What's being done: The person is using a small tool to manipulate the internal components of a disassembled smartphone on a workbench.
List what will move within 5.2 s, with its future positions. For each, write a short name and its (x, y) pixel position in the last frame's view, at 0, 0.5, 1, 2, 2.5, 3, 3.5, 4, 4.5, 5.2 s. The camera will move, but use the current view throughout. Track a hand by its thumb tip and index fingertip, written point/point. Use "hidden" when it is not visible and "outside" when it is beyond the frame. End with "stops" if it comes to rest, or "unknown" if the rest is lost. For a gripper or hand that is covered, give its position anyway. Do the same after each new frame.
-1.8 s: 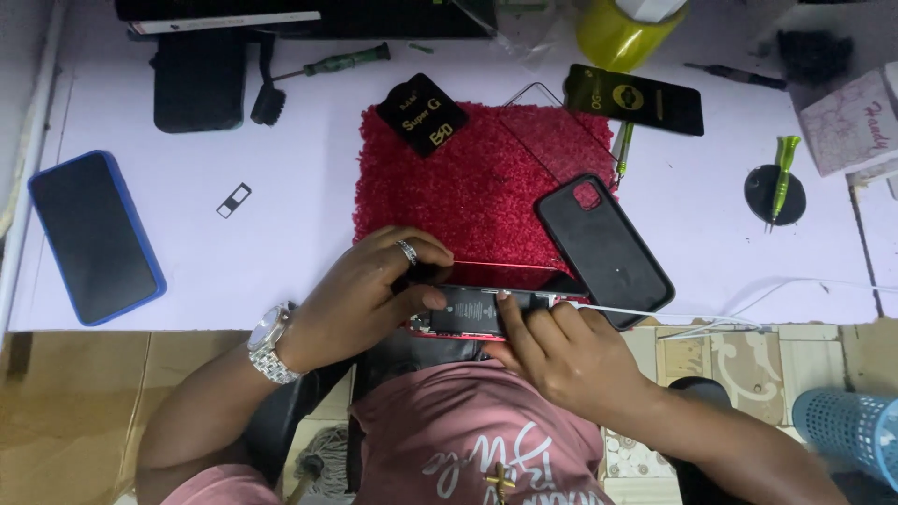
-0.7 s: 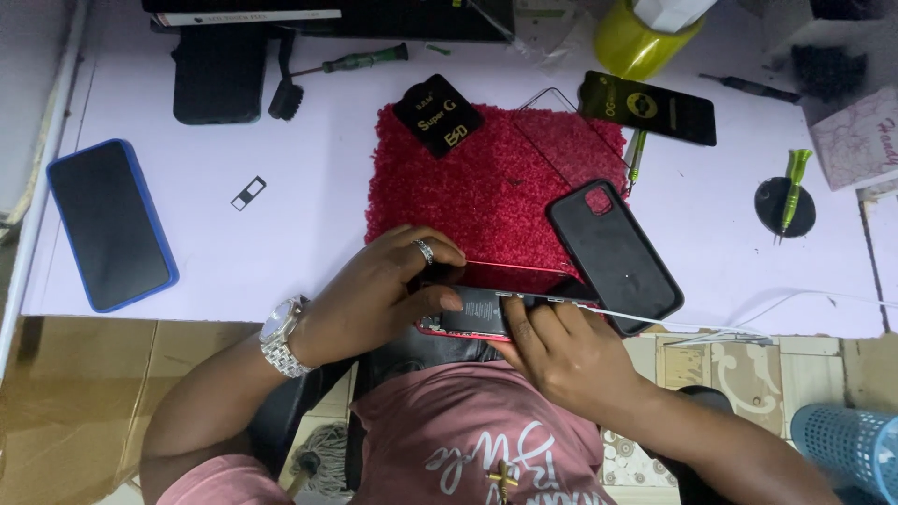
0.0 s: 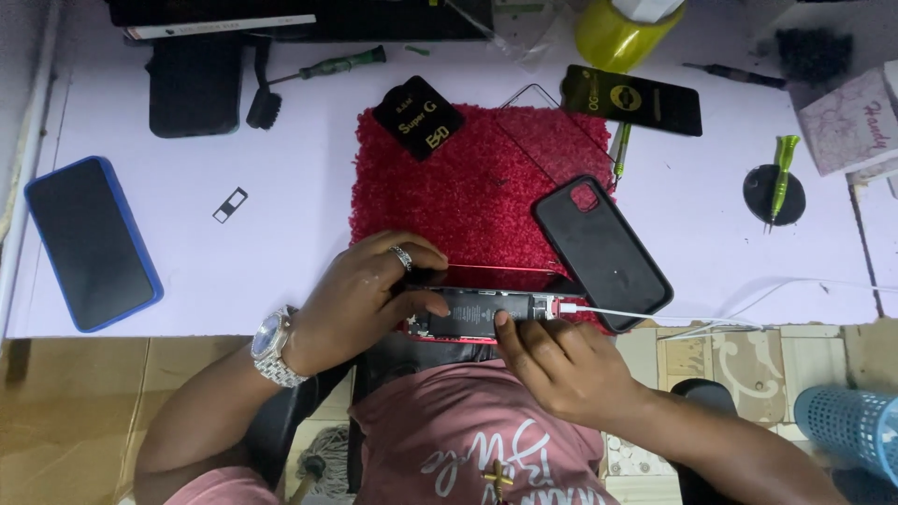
left hand: (448, 308)/(443, 272) (448, 307)/(445, 270) (451, 312)/(446, 270) (453, 363)/(449, 237) (460, 354)/(471, 248) (458, 359)/(473, 250) (464, 358)/(472, 244) (466, 351)/(470, 252) (459, 340)/(466, 241) (448, 332)/(463, 255)
right hand: (508, 335)/(501, 319) (479, 351)/(504, 299) (476, 346)/(502, 299) (505, 345)/(507, 334) (529, 350)/(506, 333) (527, 342)/(505, 334) (522, 345)/(504, 333) (506, 350)/(506, 335) (553, 326)/(595, 347) (572, 309)/(565, 299)

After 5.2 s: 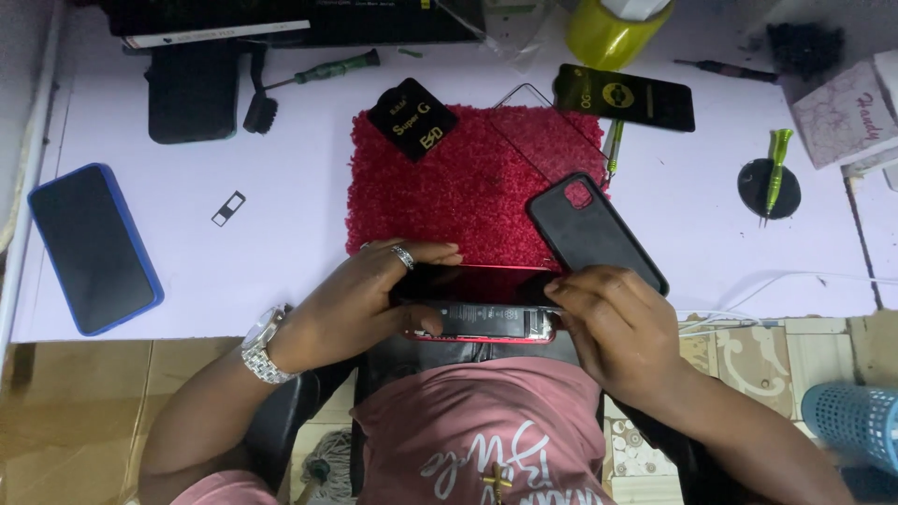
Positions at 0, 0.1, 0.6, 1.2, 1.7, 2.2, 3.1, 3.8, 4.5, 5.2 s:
left hand: (442, 328)/(455, 252) (444, 329)/(457, 250) (432, 283)/(453, 244) (427, 286)/(450, 257) (428, 283)/(452, 257) (431, 285)/(448, 259) (432, 288)/(451, 258) (423, 308)/(449, 281) (427, 294)/(454, 256) (431, 280)/(451, 254)
right hand: (563, 303)/(556, 293) (565, 301)/(556, 291) (562, 284)/(555, 267) (524, 438)/(522, 422) (467, 435)/(484, 434) (468, 440)/(486, 440) (468, 437)/(492, 440) (470, 442)/(480, 438) (471, 441)/(486, 442) (468, 438)/(478, 439)

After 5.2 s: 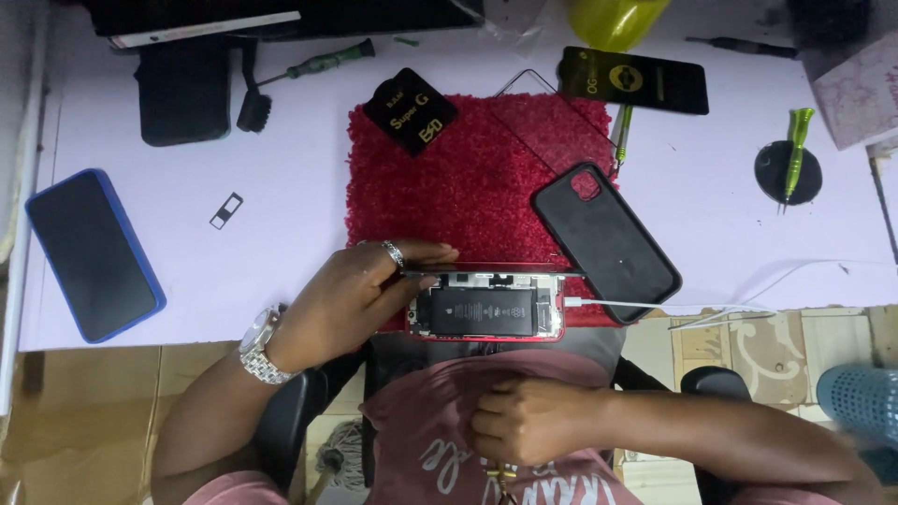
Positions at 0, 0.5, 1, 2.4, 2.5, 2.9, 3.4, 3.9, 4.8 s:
black phone case: (606, 243) (606, 243) (606, 243) (606, 243) (606, 243) (606, 243) (606, 243) (606, 243) (632, 222)
left hand: (430, 280)/(450, 252) (429, 279)/(449, 253) (431, 284)/(449, 253) (434, 292)/(454, 261) (432, 293)/(454, 265) (429, 296)/(451, 267) (431, 319)/(454, 288) (424, 326)/(446, 287) (413, 312)/(444, 294)
right hand: (474, 437)/(484, 437) (474, 437)/(485, 437) (475, 436)/(490, 436) (477, 450)/(467, 438) (477, 444)/(473, 440) (508, 392)/(528, 369) (527, 353)/(559, 380) (509, 362)/(532, 353) (624, 276)/(644, 275)

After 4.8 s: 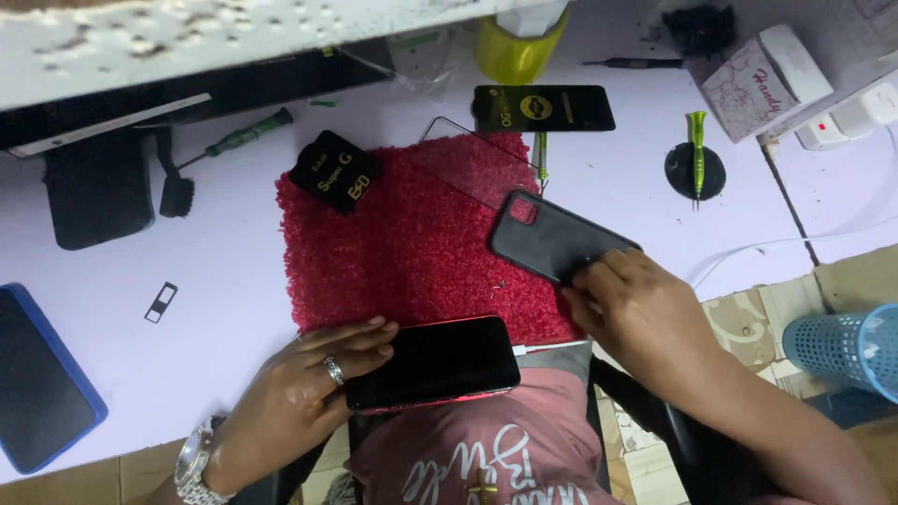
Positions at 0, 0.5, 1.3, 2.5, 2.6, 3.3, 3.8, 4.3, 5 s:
black phone case: (565, 244) (584, 239) stops
right hand: (568, 296)/(585, 292) (570, 284)/(582, 281) (516, 285)/(526, 291) (513, 276)/(493, 269) (511, 299)/(490, 290) (514, 276)/(522, 275) (607, 254)/(604, 245) (603, 240)/(607, 234) (436, 233)/(431, 221)

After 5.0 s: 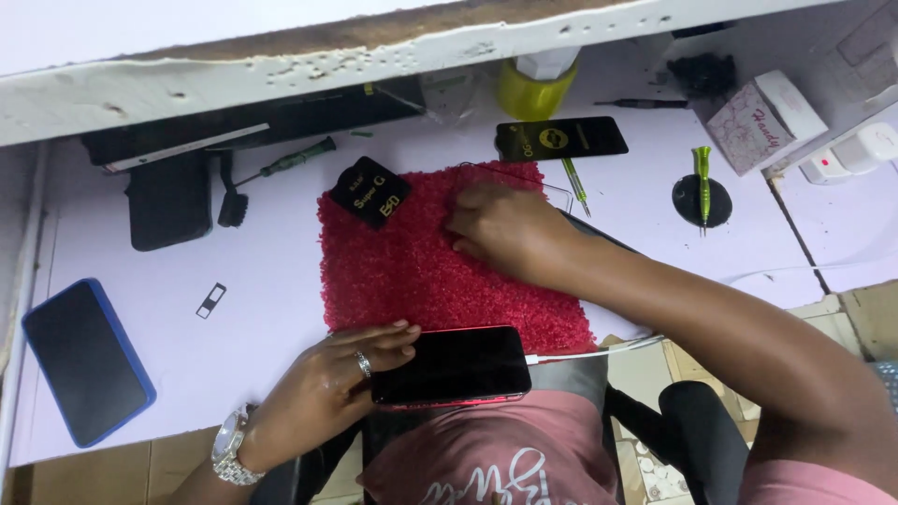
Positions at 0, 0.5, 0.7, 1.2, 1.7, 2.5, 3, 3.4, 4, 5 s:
small L-shaped metal bracket: hidden (470, 272) (490, 294) (517, 303) (544, 313) (537, 328) hidden hidden hidden (587, 276)
left hand: (381, 383)/(415, 355) (392, 383)/(416, 354) (389, 385)/(418, 351) (388, 385)/(419, 353) (393, 385)/(419, 353) (393, 385)/(420, 355) (390, 384)/(419, 354) (395, 383)/(419, 353) (391, 383)/(420, 353) (395, 367)/(410, 337)
right hand: (458, 246)/(454, 236) (477, 270)/(468, 276) (499, 290)/(487, 300) (561, 301)/(552, 296) (549, 332)/(553, 320) (546, 341)/(549, 299) (609, 278)/(609, 275) (609, 278)/(610, 280) (604, 275)/(605, 276) (544, 393)/(545, 370)

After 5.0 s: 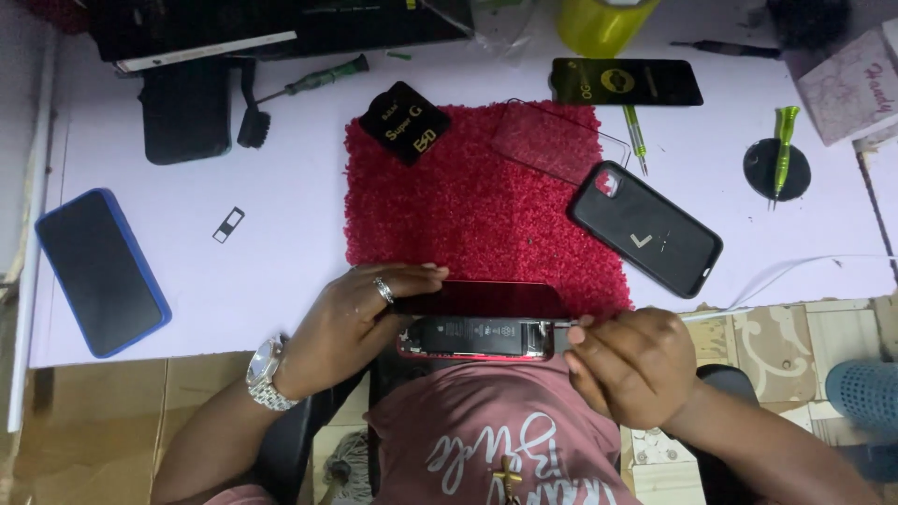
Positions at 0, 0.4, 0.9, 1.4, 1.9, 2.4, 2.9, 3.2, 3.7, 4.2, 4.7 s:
opened red smartphone: (480, 324) (474, 324) (471, 325) (469, 321) (469, 318) (472, 318) (475, 322) (475, 319) (477, 312) (475, 290) (475, 288)
left hand: (416, 314)/(436, 285) (420, 308)/(435, 283) (416, 315)/(436, 286) (410, 313)/(432, 288) (414, 304)/(429, 280) (413, 300)/(428, 277) (415, 300)/(429, 282) (408, 299)/(427, 277) (408, 299)/(440, 273) (397, 298)/(439, 271) (443, 337)/(439, 244)
right hand: (573, 358)/(579, 335) (510, 370)/(520, 376) (550, 337)/(558, 344) (556, 314)/(554, 300) (562, 300)/(548, 274) (578, 293)/(560, 261) (563, 375)/(578, 347) (529, 345)/(518, 336) (527, 337)/(540, 347) (511, 340)/(522, 321) (516, 331)/(518, 317)

